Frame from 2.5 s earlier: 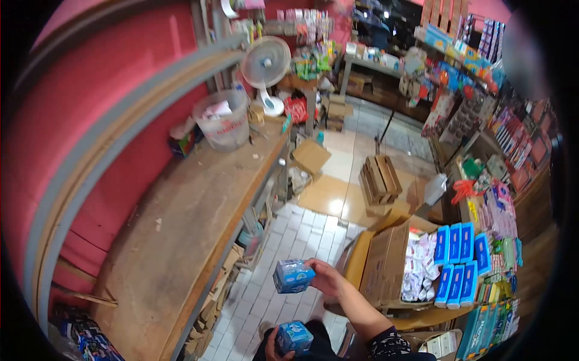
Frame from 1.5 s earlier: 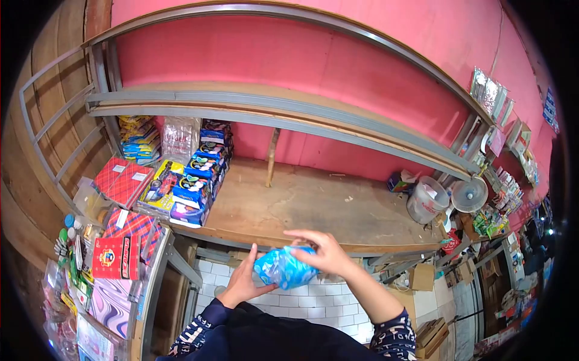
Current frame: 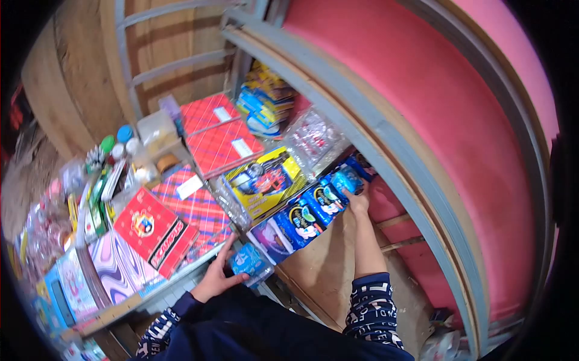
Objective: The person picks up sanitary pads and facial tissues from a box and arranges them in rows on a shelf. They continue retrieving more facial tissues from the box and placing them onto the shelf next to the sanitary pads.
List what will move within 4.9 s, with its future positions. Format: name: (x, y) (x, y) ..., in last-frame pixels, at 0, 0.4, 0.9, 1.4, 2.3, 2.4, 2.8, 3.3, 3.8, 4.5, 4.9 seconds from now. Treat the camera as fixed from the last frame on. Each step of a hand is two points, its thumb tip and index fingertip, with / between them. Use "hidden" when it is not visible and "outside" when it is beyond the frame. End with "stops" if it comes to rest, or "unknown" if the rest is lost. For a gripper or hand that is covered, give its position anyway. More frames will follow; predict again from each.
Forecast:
small light-blue sanitary pad pack: (250, 263) (247, 257) (296, 225) (315, 237) (322, 221) (328, 209) (333, 190) (338, 189) (335, 200) stops
left hand: (248, 278)/(233, 237) (245, 273)/(227, 232) (281, 226)/(295, 215) (306, 242)/(308, 214) (306, 217)/(308, 195) (316, 203)/(320, 192) (328, 193)/(331, 178) (329, 196)/(326, 172) outside outside outside
right hand: (342, 190)/(360, 179) (342, 192)/(365, 176) (293, 262)/(308, 225) (327, 251)/(342, 225) (319, 237)/(336, 218) (320, 219)/(339, 209) (326, 206)/(341, 195) (336, 250)/(358, 239) outside outside unknown

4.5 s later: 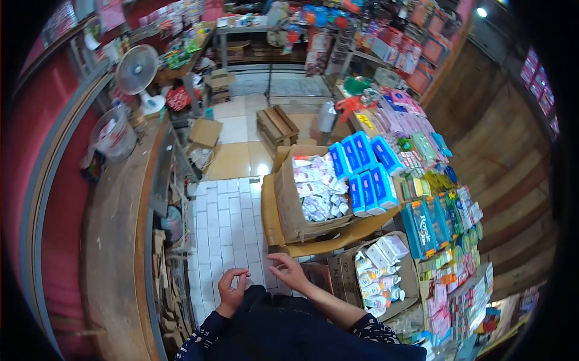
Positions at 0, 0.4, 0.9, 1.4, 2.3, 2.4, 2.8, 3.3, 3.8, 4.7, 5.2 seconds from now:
pair of blue facial tissue packs: (385, 170) (385, 170) (386, 157) (391, 170) (389, 181) (391, 181) (391, 184) (351, 163) (201, 212) outside outside
left hand: (243, 274)/(246, 272) (251, 232)/(254, 230) (289, 204)/(291, 202) (345, 190)/(346, 185) (390, 184)/(378, 187) (391, 184)/(378, 185) (386, 187)/(373, 187) (345, 172)/(340, 172) (206, 231)/(202, 229) outside outside
right hand: (270, 269)/(269, 258) (328, 219)/(333, 210) (390, 168)/(402, 158) (396, 183)/(406, 178) (400, 193)/(408, 185) (400, 195)/(409, 186) (400, 197)/(409, 188) (369, 181)/(375, 166) (233, 224)/(220, 203) (118, 352)/(109, 353) (121, 354)/(121, 358)

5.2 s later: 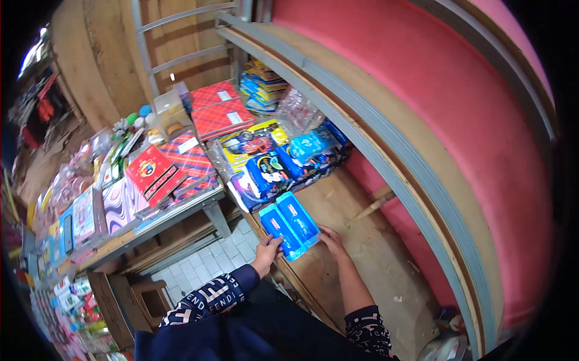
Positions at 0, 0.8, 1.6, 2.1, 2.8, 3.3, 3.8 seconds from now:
left hand: (282, 238)/(281, 236) (309, 259)/(314, 231) (301, 251)/(306, 226) (283, 309)/(307, 292) outside outside outside
right hand: (317, 235)/(315, 224) (305, 229)/(303, 216) (315, 236)/(322, 222) outside outside outside unknown

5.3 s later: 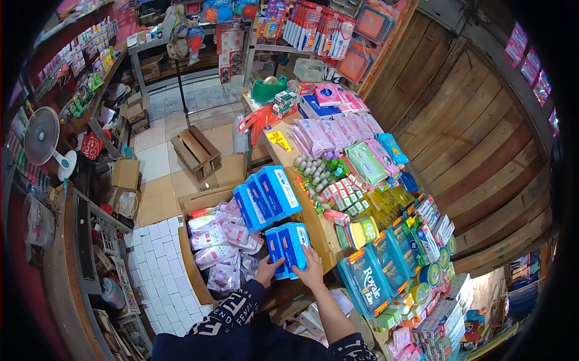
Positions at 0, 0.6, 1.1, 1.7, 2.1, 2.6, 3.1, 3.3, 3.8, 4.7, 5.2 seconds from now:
pair of blue facial tissue packs: (289, 250) (286, 252) (245, 258) (114, 351) hidden hidden hidden hidden hidden hidden hidden
left hand: (283, 259)/(276, 253) (274, 264)/(274, 260) (232, 277)/(232, 270) outside unknown
right hand: (293, 268)/(304, 246) (291, 273)/(301, 250) (257, 286)/(262, 258) outside/(102, 359) unknown

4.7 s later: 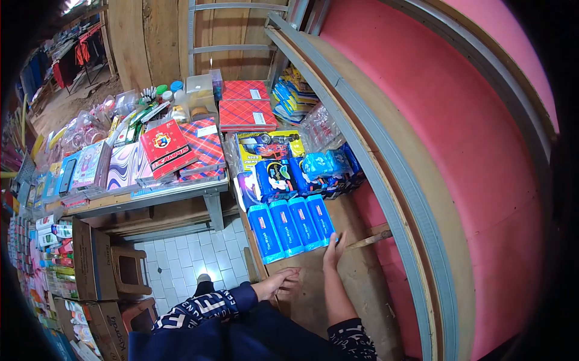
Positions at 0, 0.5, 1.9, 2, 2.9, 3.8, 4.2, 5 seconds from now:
left hand: (294, 271)/(299, 271) (281, 267)/(287, 268) outside outside unknown
right hand: (332, 234)/(347, 230) (337, 237)/(339, 240) unknown

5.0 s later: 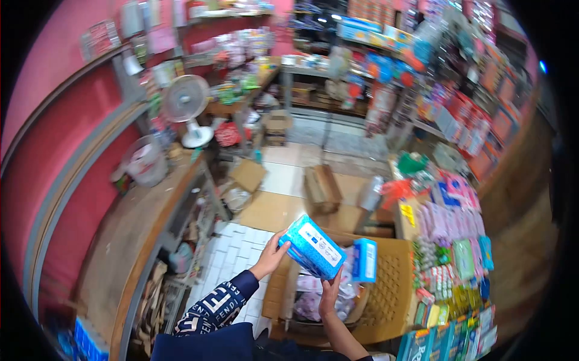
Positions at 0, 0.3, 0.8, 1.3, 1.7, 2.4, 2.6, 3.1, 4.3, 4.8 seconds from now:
pair of blue facial tissue packs: (312, 247) (174, 283) outside (82, 359) (61, 337) (60, 326) (61, 325) (65, 322) (73, 329) (69, 327)
left hand: (289, 244)/(286, 231) (164, 289)/(158, 276) outside outside unknown
right hand: (325, 281)/(342, 264) (204, 305)/(215, 278) outside/(101, 345) (97, 358)/(85, 339) (69, 331)/(63, 318) (63, 312)/(63, 306) (61, 305)/(63, 305) (62, 303)/(69, 299) (69, 308)/(74, 307) (73, 310)/(76, 303)

